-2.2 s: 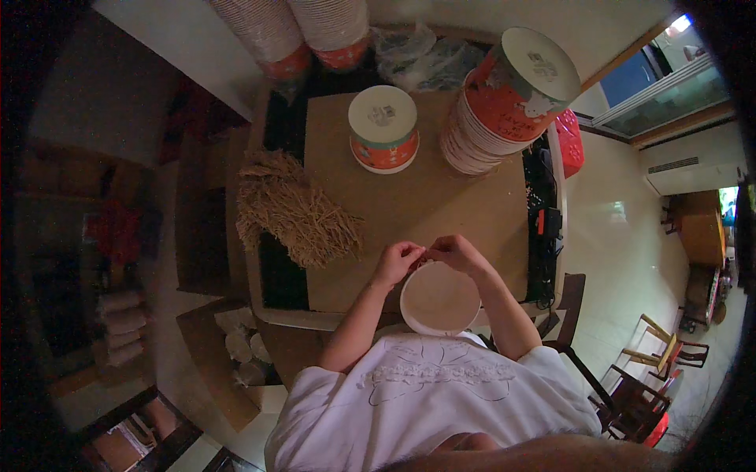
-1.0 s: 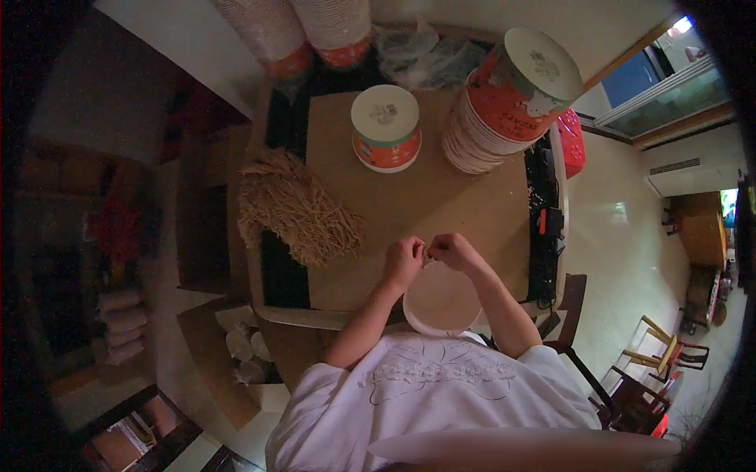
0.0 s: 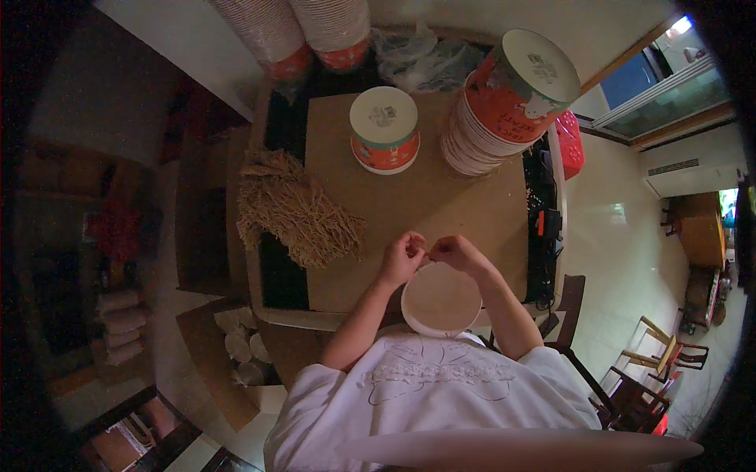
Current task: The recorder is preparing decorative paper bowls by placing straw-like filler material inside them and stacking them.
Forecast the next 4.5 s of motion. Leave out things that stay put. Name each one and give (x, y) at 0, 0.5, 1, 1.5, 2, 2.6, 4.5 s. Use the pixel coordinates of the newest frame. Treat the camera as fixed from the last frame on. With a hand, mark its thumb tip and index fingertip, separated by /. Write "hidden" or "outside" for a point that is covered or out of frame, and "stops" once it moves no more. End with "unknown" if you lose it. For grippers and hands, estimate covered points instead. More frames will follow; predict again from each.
right hand: (432, 256)/(433, 258) (434, 254)/(435, 257) (433, 255)/(433, 258) (430, 247)/(431, 250) (430, 247)/(432, 251) (435, 244)/(433, 246) (445, 261)/(448, 265)

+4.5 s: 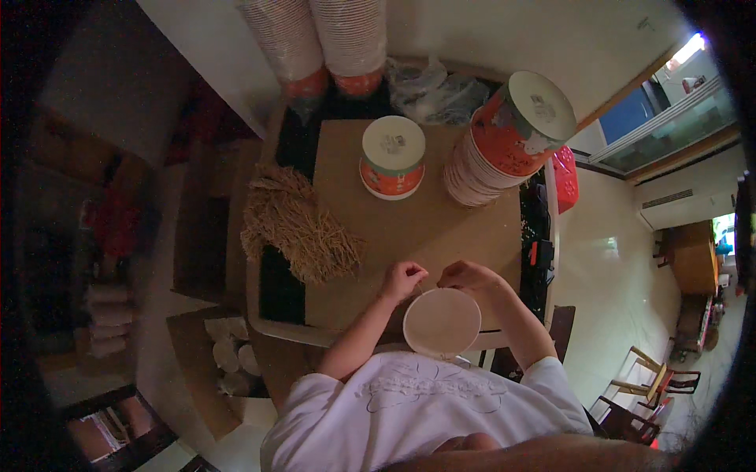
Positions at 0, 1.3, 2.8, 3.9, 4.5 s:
orange and green paper bucket: (442, 322) (437, 321) (433, 304) (463, 279) (547, 215)
left hand: (424, 274)/(423, 274) (425, 267)/(424, 269) (414, 262)/(411, 266) (454, 320)/(469, 307) (515, 331)/(523, 321)
right hand: (441, 284)/(443, 289) (439, 291)/(438, 285) (459, 282)/(465, 275) (519, 257)/(509, 252) (614, 278)/(611, 254)

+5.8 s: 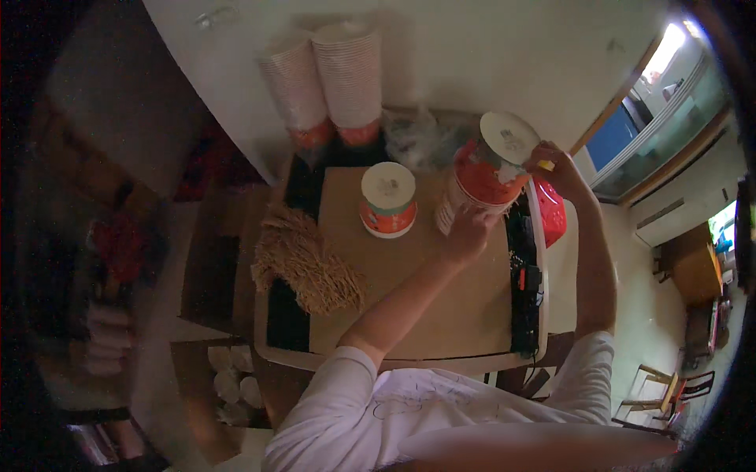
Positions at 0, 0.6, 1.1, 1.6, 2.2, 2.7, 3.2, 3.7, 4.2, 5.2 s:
orange and green paper bucket: (389, 197) (389, 197) (391, 194) (375, 195) (379, 197) (380, 198) (390, 189) (385, 183) (388, 227) (382, 294)
left hand: (489, 227)/(500, 211) (387, 301)/(387, 293) (357, 214)/(358, 211) (342, 210)/(341, 208) (344, 215)/(344, 208) (350, 211)/(348, 208) (356, 210)/(354, 205) (352, 209)/(349, 198) (337, 243)/(341, 236) (336, 297)/(332, 289)
right hand: (531, 173)/(531, 168) (456, 292)/(452, 289) (424, 224)/(419, 221) (412, 225)/(407, 217) (465, 286)/(471, 261) (482, 282)/(487, 273) (416, 226)/(410, 224) (414, 221)/(412, 227) (432, 249)/(429, 243) (417, 337)/(416, 327)

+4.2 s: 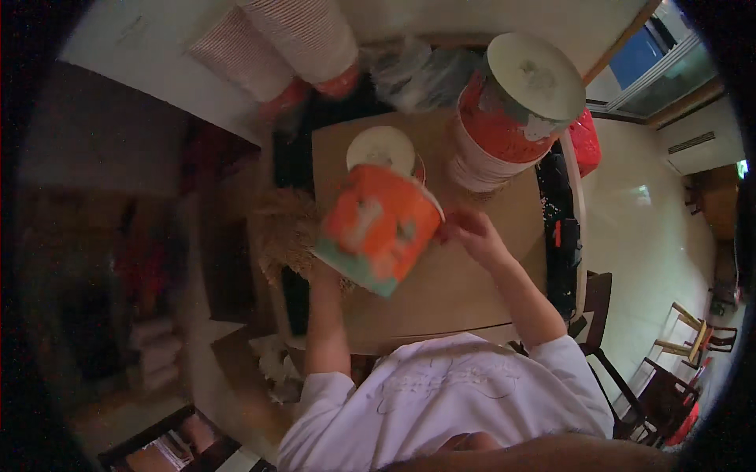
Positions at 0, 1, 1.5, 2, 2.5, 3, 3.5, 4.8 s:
orange and green paper bucket: (378, 229) (388, 290) (327, 294) (360, 293) (425, 293) (435, 283) (443, 312) (435, 309)
left hand: (337, 225)/(341, 213) (347, 289)/(341, 278) (291, 306)/(280, 295) (319, 299)/(314, 286) (384, 290)/(377, 278) (402, 300)/(387, 278) (409, 328)/(408, 321) (416, 333)/(419, 324)
right hand: (445, 227)/(441, 219) (440, 325)/(437, 315) (387, 339)/(369, 328) (510, 244)/(518, 220) (526, 236)/(542, 215) (508, 242)/(511, 227) (466, 323)/(461, 315) (459, 334)/(460, 325)

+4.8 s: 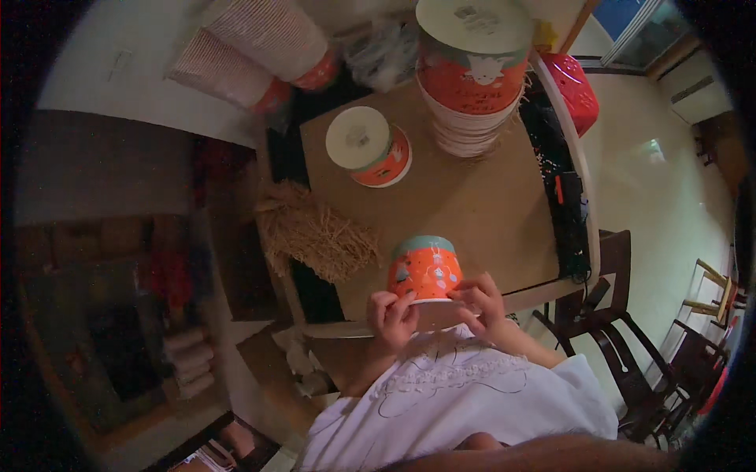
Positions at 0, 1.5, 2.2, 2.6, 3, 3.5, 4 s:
orange and green paper bucket: (426, 278) (447, 255) (436, 244) (423, 245) stops
piece of tan twine: hidden hidden hidden hidden hidden (399, 300) (403, 321)
left hand: (414, 306)/(413, 295) (430, 265)/(432, 261) (397, 240)/(393, 229) (321, 247)/(318, 244) (324, 238)/(321, 236) (416, 339)/(417, 335) (387, 313)/(384, 308)
right hand: (458, 304)/(456, 294) (535, 180)/(541, 173) (515, 206)/(512, 207) (495, 231)/(492, 227) (475, 256)/(470, 246) (421, 332)/(403, 317) (423, 348)/(420, 342)

